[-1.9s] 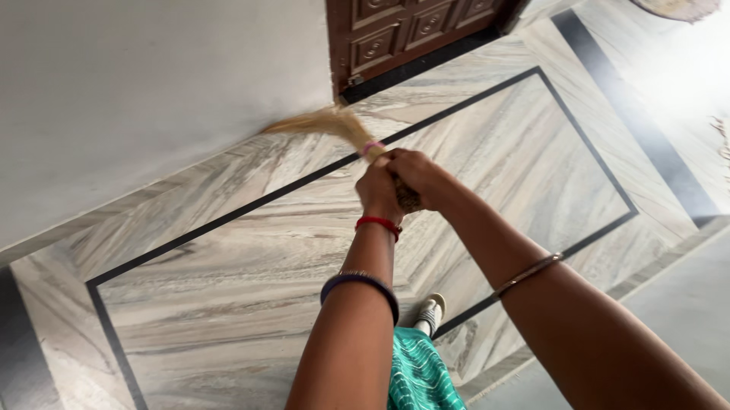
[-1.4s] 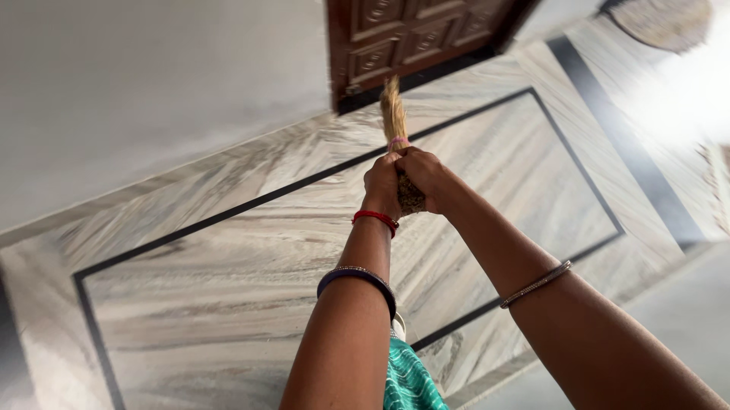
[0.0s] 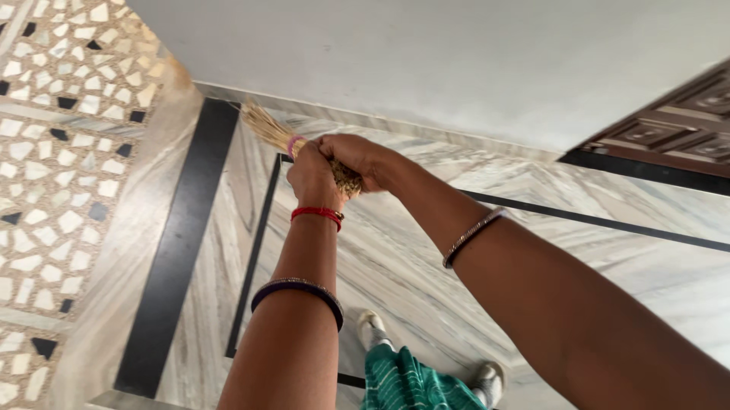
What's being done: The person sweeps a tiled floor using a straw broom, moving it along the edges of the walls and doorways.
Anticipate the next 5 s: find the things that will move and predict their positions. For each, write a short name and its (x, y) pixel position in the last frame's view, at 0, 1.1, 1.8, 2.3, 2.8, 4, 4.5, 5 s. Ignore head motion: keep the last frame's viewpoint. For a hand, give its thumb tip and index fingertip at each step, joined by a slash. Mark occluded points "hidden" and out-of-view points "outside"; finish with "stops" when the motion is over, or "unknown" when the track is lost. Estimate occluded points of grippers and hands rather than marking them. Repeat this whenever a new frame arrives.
straw broom with pink band: (285, 139) (351, 105) (602, 175) outside (692, 286) (721, 299) outside outside
left hand: (314, 145)/(321, 150) (388, 110)/(396, 113) (674, 181)/(664, 195) outside outside outside outside outside
right hand: (323, 160)/(305, 157) (398, 124)/(381, 123) (678, 196)/(650, 199) outside outside outside outside outside

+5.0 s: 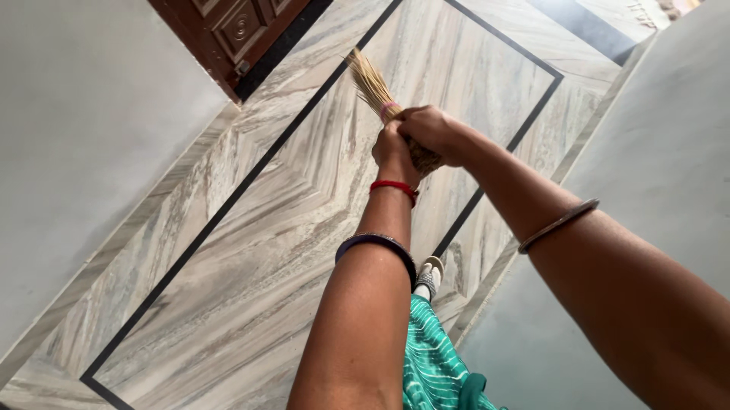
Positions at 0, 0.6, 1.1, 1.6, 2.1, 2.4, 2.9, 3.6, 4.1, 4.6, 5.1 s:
straw broom with pink band: (382, 101) (428, 107) (440, 112) (466, 45) (464, 78) (451, 32) (389, 53) (344, 37) outside outside outside
left hand: (397, 119)/(404, 124) (444, 119)/(458, 123) (479, 88)/(480, 103) (486, 62)/(488, 74) (478, 80)/(485, 85) (465, 50)/(466, 59) (410, 61)/(412, 70) (369, 47)/(372, 61) (357, 6)/(367, 21) outside outside/(376, 9)
right hand: (401, 126)/(392, 128) (442, 128)/(445, 132) (492, 82)/(483, 104) (497, 61)/(485, 71) (493, 81)/(489, 100) (478, 49)/(462, 57) (415, 59)/(402, 70) (374, 25)/(365, 43) outside/(351, 5) outside outside

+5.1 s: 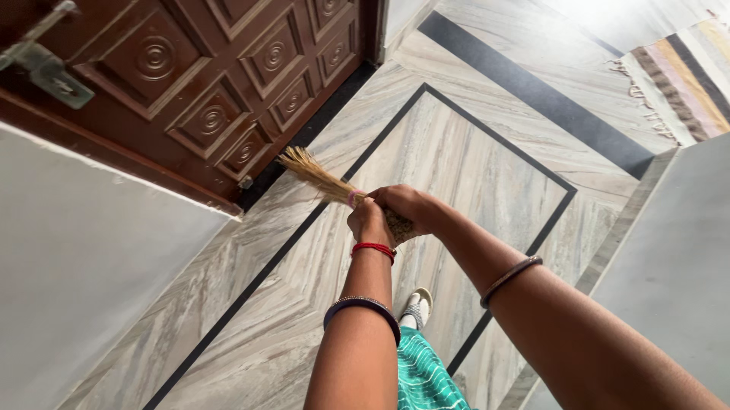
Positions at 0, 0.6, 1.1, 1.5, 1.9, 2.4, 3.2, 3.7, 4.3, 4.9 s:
straw broom with pink band: (342, 192) (362, 146) (420, 120) (385, 142) (429, 99) (389, 99) (388, 58) (370, 51) (407, 33) (452, 23)
left hand: (369, 199)/(374, 200) (379, 171)/(385, 175) (407, 149)/(417, 143) (398, 158)/(402, 161) (416, 127)/(425, 129) (390, 123)/(395, 129) (392, 78)/(394, 94) (380, 57)/(386, 78) (444, 47)/(423, 68) (455, 48)/(454, 58)
right hand: (373, 200)/(362, 205) (385, 172)/(374, 170) (401, 154)/(394, 151) (409, 155)/(397, 155) (413, 129)/(406, 127) (389, 116)/(381, 117) (386, 74)/(380, 75) (386, 64)/(376, 69) (424, 55)/(413, 59) (445, 57)/(438, 52)

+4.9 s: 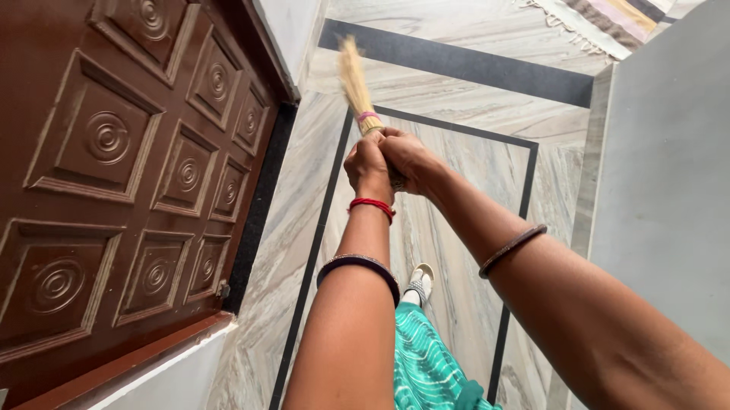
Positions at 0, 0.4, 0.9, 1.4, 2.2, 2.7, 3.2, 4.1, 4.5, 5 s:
straw broom with pink band: (363, 108) (375, 127) (378, 90) (403, 88) (412, 71) (396, 100) (391, 86) (421, 101) (434, 52) (445, 82)
left hand: (379, 138)/(381, 136) (389, 131)/(394, 146) (405, 102)/(403, 109) (410, 103)/(410, 111) (415, 91)/(416, 97) (414, 105)/(417, 117) (427, 99)/(425, 102) (442, 107)/(447, 115) (451, 83)/(455, 78) (450, 100)/(452, 111)
right hand: (371, 147)/(361, 141) (384, 146)/(380, 154) (403, 112)/(393, 115) (403, 112)/(393, 111) (411, 101)/(400, 98) (415, 112)/(405, 122) (428, 104)/(416, 112) (441, 114)/(433, 126) (448, 88)/(436, 89) (448, 105)/(439, 113)

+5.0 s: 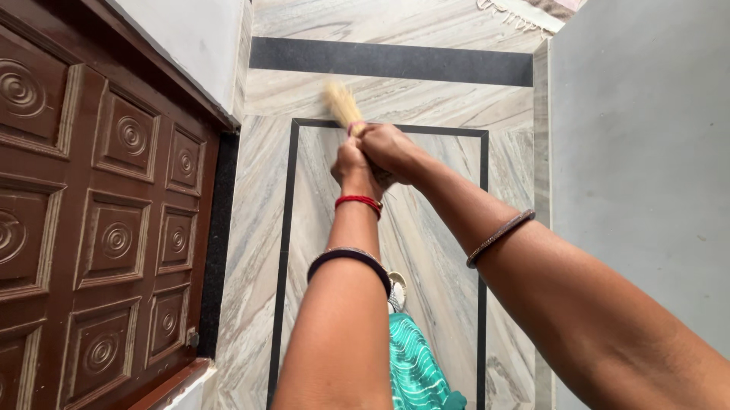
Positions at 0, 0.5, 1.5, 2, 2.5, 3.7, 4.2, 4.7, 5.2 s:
straw broom with pink band: (350, 117) (314, 155) (339, 138) (356, 186) (374, 231) (370, 237) (363, 229) (368, 270) (404, 320)
left hand: (357, 137)/(366, 144) (335, 134)/(344, 144) (350, 169)/(366, 176) (355, 202)/(360, 206) (366, 226)/(369, 235) (357, 246)/(372, 247) (357, 254)/(364, 248) (367, 281)/(365, 279) (385, 306)/(382, 310)
right hand: (357, 142)/(353, 149) (347, 148)/(344, 160) (338, 180)/(339, 166) (347, 216)/(345, 202) (347, 239)/(339, 233) (334, 256)/(340, 244) (349, 259)/(351, 246) (350, 291)/(345, 282) (369, 316)/(374, 308)

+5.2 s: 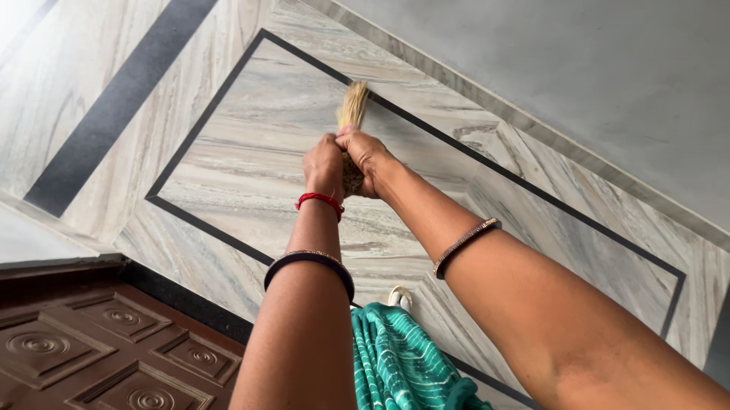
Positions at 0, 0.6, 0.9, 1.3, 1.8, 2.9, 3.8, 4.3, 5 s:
straw broom with pink band: (349, 121) (367, 102) (371, 137) (389, 104) (363, 122) (381, 131) (333, 122) (340, 121) (339, 100)
left hand: (331, 134)/(339, 147) (380, 118)/(369, 131) (410, 130)/(401, 138) (403, 119)/(397, 130) (399, 138)/(389, 143) (382, 137)/(382, 153) (351, 139)/(343, 151) (325, 132)/(329, 146) (324, 106)/(330, 121)
right hand: (328, 145)/(325, 140) (362, 133)/(359, 131) (380, 151)/(368, 162) (397, 136)/(388, 127) (391, 145)/(380, 145) (378, 147)/(367, 150) (345, 153)/(335, 146) (326, 145)/(320, 137) (320, 119)/(314, 114)

